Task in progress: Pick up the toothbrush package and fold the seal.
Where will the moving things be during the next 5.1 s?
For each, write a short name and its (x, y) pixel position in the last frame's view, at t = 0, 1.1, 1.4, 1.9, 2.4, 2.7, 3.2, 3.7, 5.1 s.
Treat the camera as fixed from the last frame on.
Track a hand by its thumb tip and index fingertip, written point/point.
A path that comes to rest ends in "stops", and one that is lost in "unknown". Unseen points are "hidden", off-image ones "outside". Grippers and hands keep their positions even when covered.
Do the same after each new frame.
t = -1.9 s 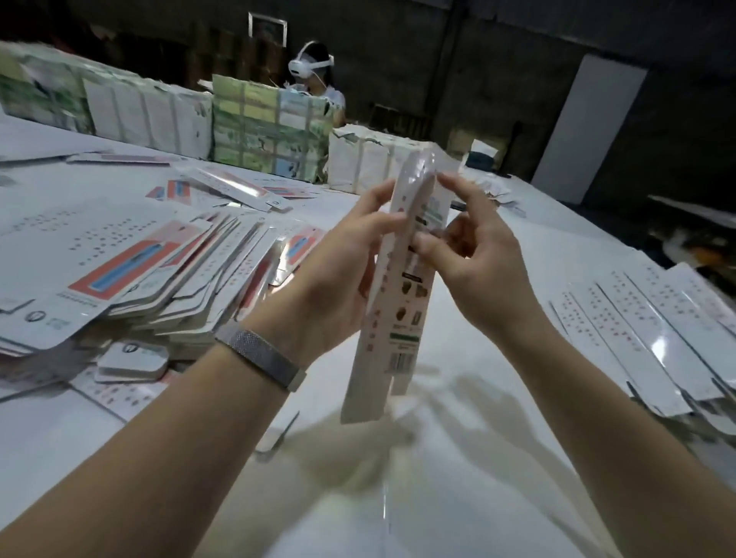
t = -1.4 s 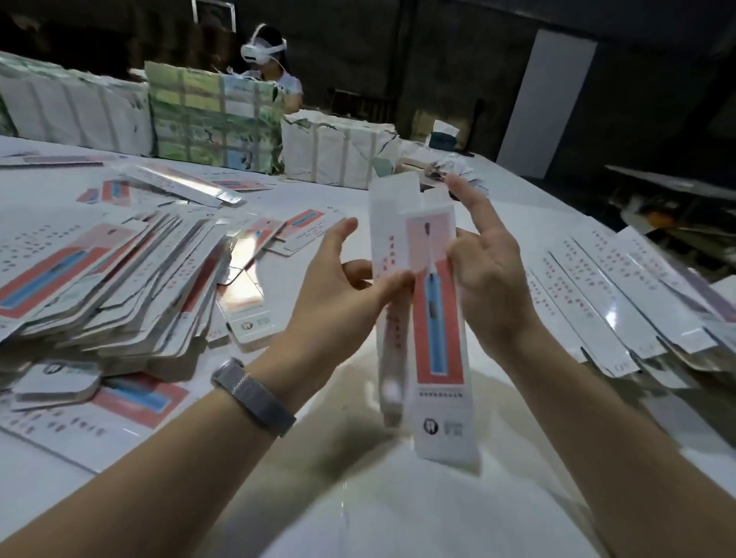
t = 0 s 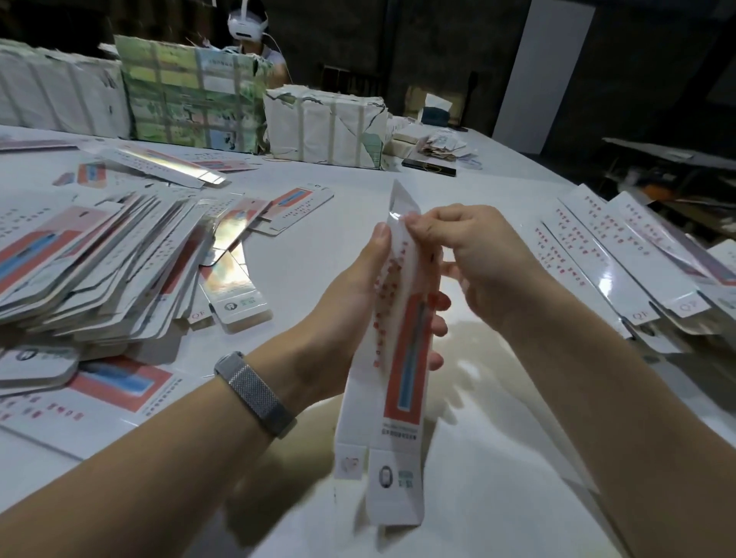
white and red toothbrush package: (397, 351) (380, 336) (384, 344) (390, 361) (389, 362) (375, 361) (368, 353) (393, 311) (683, 232)
left hand: (390, 224)/(443, 276) (362, 211)/(371, 197) (367, 218)/(379, 217) (394, 241)/(396, 216) (392, 242)/(388, 209) (391, 242)/(400, 215) (372, 229)/(378, 224) (371, 209)/(346, 191) (368, 256)/(381, 248)
right hand: (400, 214)/(405, 244) (393, 213)/(375, 202) (397, 223)/(382, 216) (405, 213)/(407, 233) (404, 220)/(399, 238) (407, 225)/(404, 237) (408, 201)/(374, 226) (357, 240)/(369, 187) (463, 188)/(438, 189)

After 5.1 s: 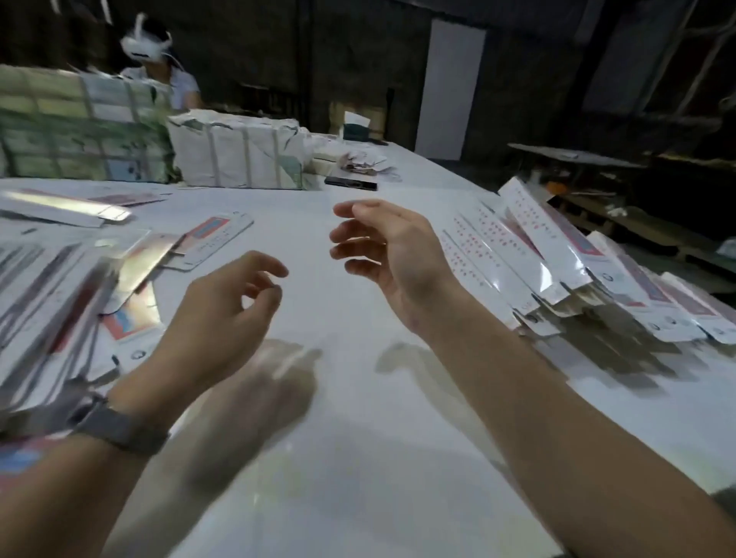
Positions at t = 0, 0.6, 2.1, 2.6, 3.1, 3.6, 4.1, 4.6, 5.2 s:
white and red toothbrush package: hidden outside (254, 329) (279, 355) (271, 348) (275, 376) (270, 373) (282, 359) (274, 371)
left hand: (278, 283)/(290, 274) (10, 309)/outside (258, 250)/(293, 249) (302, 261)/(328, 270) (290, 281)/(301, 253) (283, 262)/(342, 297) (289, 243)/(336, 285) (291, 257)/(260, 234) (281, 259)/(285, 242)
right hand: (357, 212)/(334, 215) (93, 255)/(57, 268) (290, 263)/(292, 217) (306, 236)/(292, 200) (304, 256)/(293, 228) (304, 246)/(314, 281) (317, 226)/(315, 244) (306, 235)/(299, 215) (311, 241)/(292, 255)

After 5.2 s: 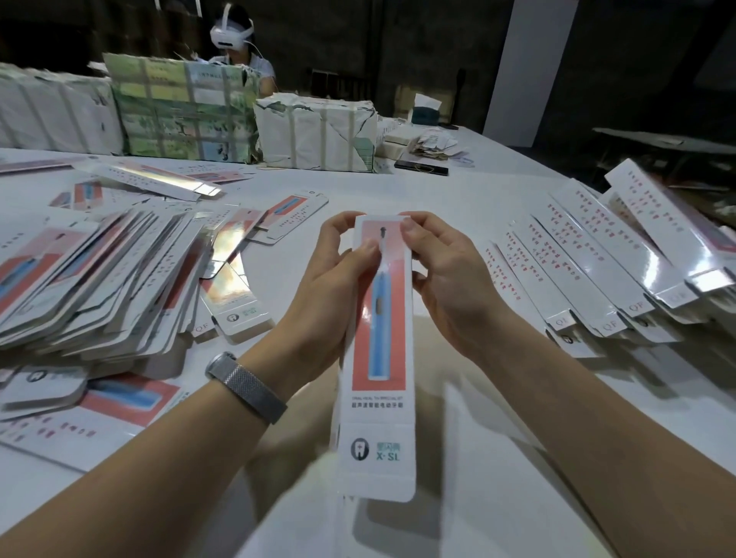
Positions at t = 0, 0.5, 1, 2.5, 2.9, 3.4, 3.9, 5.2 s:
white and red toothbrush package: (379, 345) (383, 362) (368, 367) (638, 228) (681, 240) (670, 235) stops
white and red toothbrush package: hidden hidden hidden hidden hidden (22, 267) outside (401, 320)
left hand: (374, 237)/(377, 221) (396, 251)/(396, 221) (399, 259)/(405, 206) (394, 246)/(396, 214) (405, 261)/(405, 252) (331, 269)/(353, 262) (131, 259)/(102, 224) (401, 238)/(406, 215)
right hand: (402, 221)/(383, 234) (414, 214)/(415, 234) (419, 226)/(412, 234) (598, 176)/(607, 174) (674, 205)/(670, 197) (352, 209)/(334, 227) (256, 255)/(237, 274) (431, 192)/(393, 210)

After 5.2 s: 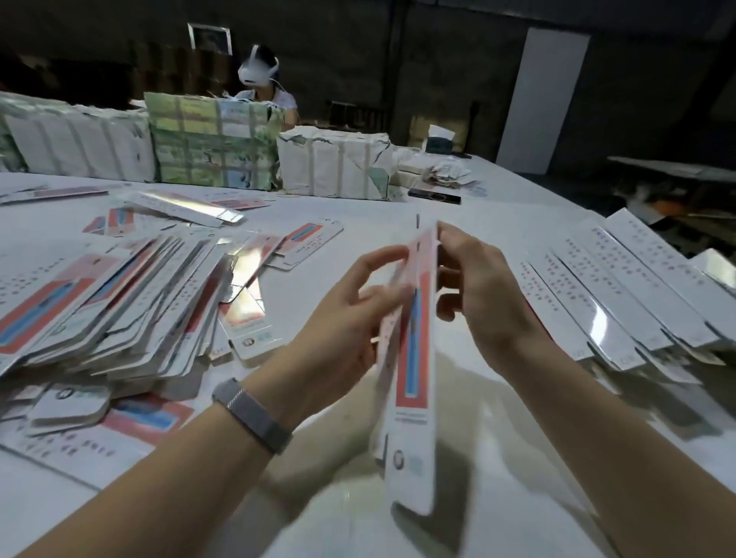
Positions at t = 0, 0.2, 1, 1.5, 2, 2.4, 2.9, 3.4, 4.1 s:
white and red toothbrush package: (409, 357) (405, 355) (399, 383) (395, 371) (393, 351) (378, 360) (401, 373) (405, 399) (388, 391)
left hand: (411, 272)/(417, 249) (418, 302)/(370, 229) (392, 277)/(441, 317) (406, 272)/(424, 279) (408, 267)/(375, 240) (387, 262)/(378, 222) (401, 271)/(397, 244) (422, 293)/(415, 248) (412, 291)/(414, 247)
right hand: (441, 229)/(405, 244) (412, 255)/(420, 220) (406, 253)/(418, 290) (421, 242)/(415, 247) (414, 257)/(409, 222) (410, 257)/(395, 245) (419, 267)/(411, 245) (421, 258)/(421, 263) (437, 242)/(413, 260)

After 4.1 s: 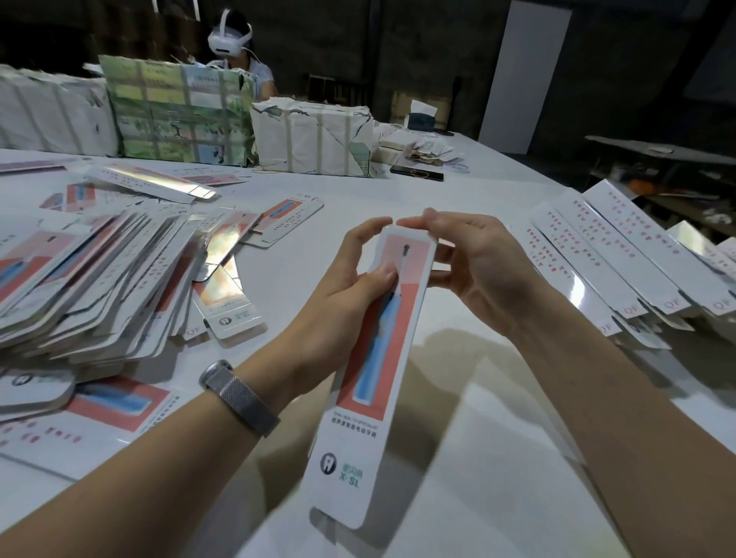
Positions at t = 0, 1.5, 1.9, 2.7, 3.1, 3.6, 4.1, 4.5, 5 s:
white and red toothbrush package: (370, 362) (425, 316) (511, 317) (520, 300) stops
white and red toothbrush package: hidden hidden (53, 254) outside (1, 293) (146, 199) (327, 306) (358, 339) (367, 352)
left hand: (395, 262)/(397, 217) (364, 223)/(361, 196) (360, 246)/(375, 230) (118, 262)/(104, 224) (165, 255)/(173, 230) (208, 115)/(232, 86) (362, 230)/(335, 181) (378, 277)/(367, 246) (349, 242)/(396, 285)
right hand: (420, 213)/(396, 231) (365, 268)/(375, 200) (471, 282)/(474, 266) (293, 284)/(287, 283) (216, 263)/(205, 271) (256, 167)/(278, 91) (363, 208)/(350, 226) (379, 247)/(368, 211) (377, 225)/(379, 244)

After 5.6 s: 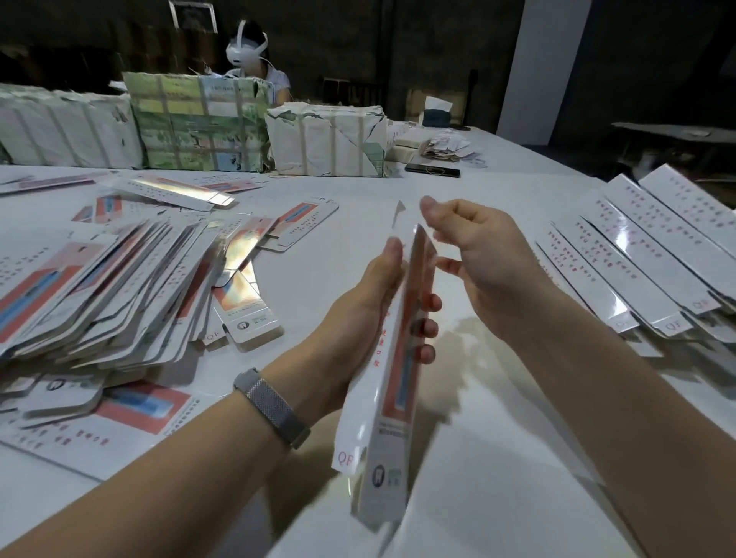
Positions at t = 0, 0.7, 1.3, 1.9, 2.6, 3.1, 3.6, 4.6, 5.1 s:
white and red toothbrush package: (391, 368) (376, 345) (376, 363) (369, 382) (366, 386) (366, 361) (512, 268) (561, 284) (561, 284)
white and red toothbrush package: (29, 297) (29, 297) (29, 297) (29, 297) (29, 297) (29, 297) (41, 297) (66, 298) (261, 149)
left hand: (402, 235)/(435, 269) (373, 232)/(358, 199) (378, 243)/(361, 208) (399, 255)/(391, 230) (395, 256)/(400, 235) (372, 239)/(371, 226) (382, 237)/(373, 198) (199, 254)/(182, 222) (270, 164)/(272, 90)
right hand: (417, 203)/(421, 230) (387, 231)/(393, 196) (397, 240)/(411, 221) (399, 239)/(386, 237) (412, 230)/(407, 250) (396, 223)/(373, 225) (467, 243)/(475, 212) (257, 256)/(242, 260) (303, 189)/(322, 151)

